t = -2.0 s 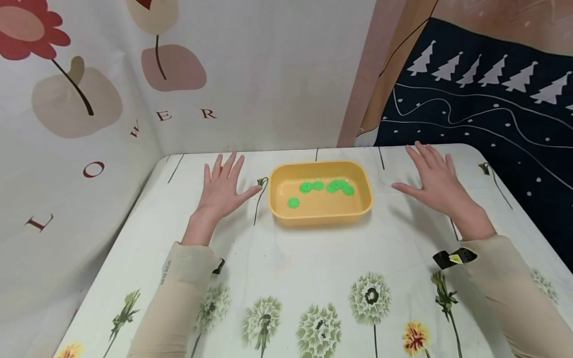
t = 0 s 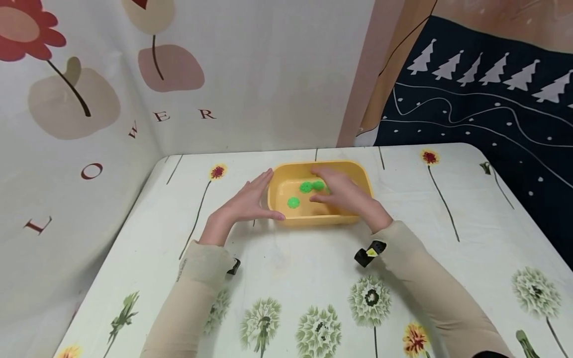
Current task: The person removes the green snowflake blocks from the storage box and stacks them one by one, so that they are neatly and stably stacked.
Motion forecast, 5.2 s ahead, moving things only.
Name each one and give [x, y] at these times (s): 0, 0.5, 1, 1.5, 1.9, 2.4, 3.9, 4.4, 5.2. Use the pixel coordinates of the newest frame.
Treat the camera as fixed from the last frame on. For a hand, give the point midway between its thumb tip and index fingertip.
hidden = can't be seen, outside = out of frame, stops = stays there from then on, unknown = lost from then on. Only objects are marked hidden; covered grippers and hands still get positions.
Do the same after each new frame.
green snowflake block: [294, 203] [294, 203] [294, 203] [297, 199] [297, 199] [296, 199] [305, 190] [305, 193] [308, 202]
right hand: [302, 185] [288, 192] [288, 196] [289, 199] [289, 199] [288, 198] [297, 185] [299, 188] [302, 197]

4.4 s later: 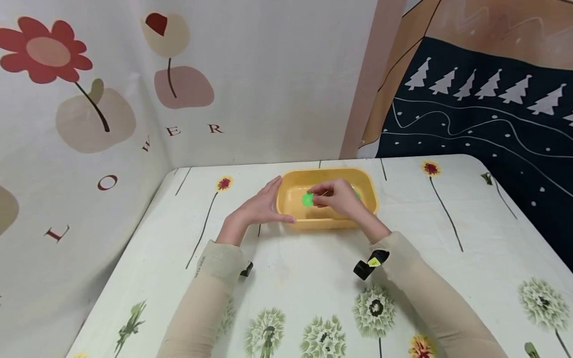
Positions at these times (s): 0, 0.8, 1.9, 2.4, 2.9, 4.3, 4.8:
green snowflake block: [308, 200] [311, 208] [312, 221] [310, 235] [308, 259] stops
right hand: [303, 197] [306, 205] [308, 219] [306, 232] [303, 254] [308, 251] [309, 250]

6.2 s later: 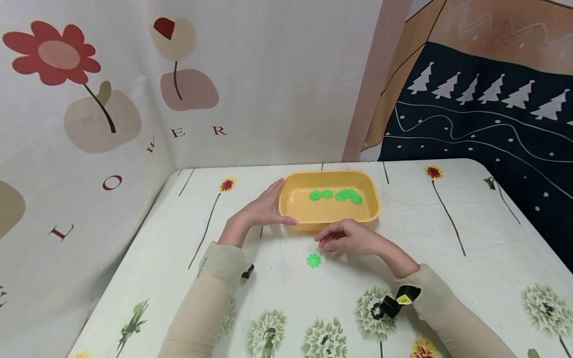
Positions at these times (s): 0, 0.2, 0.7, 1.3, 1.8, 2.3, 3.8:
green snowflake block: [315, 195] [315, 195] [315, 195] [315, 195] [315, 195] [315, 195] [318, 213]
right hand: [313, 245] [313, 243] [312, 239] [308, 226] [306, 206] [310, 188] [307, 212]

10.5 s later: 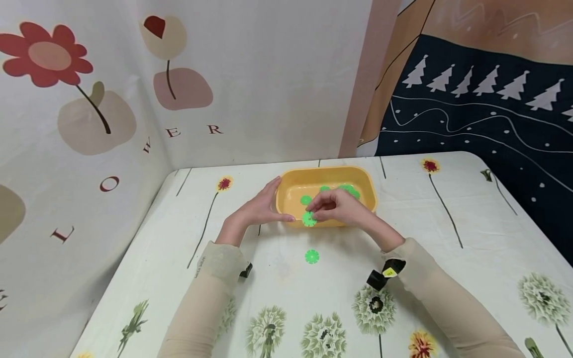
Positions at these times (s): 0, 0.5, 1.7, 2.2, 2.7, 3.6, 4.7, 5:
green snowflake block: [309, 219] [305, 235] [308, 255] stops
right hand: [302, 215] [299, 230] [299, 251] [299, 251] [300, 251] [302, 252] [304, 247] [304, 246]

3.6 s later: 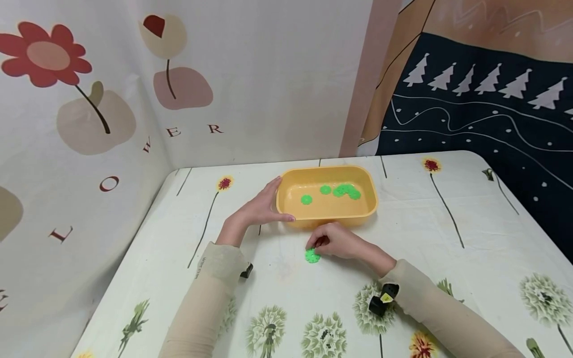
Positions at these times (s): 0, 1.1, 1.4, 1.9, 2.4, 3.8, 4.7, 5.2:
right hand: [302, 252] [304, 247] [305, 246] [305, 245] [306, 243] [304, 226] [299, 189] [295, 200]

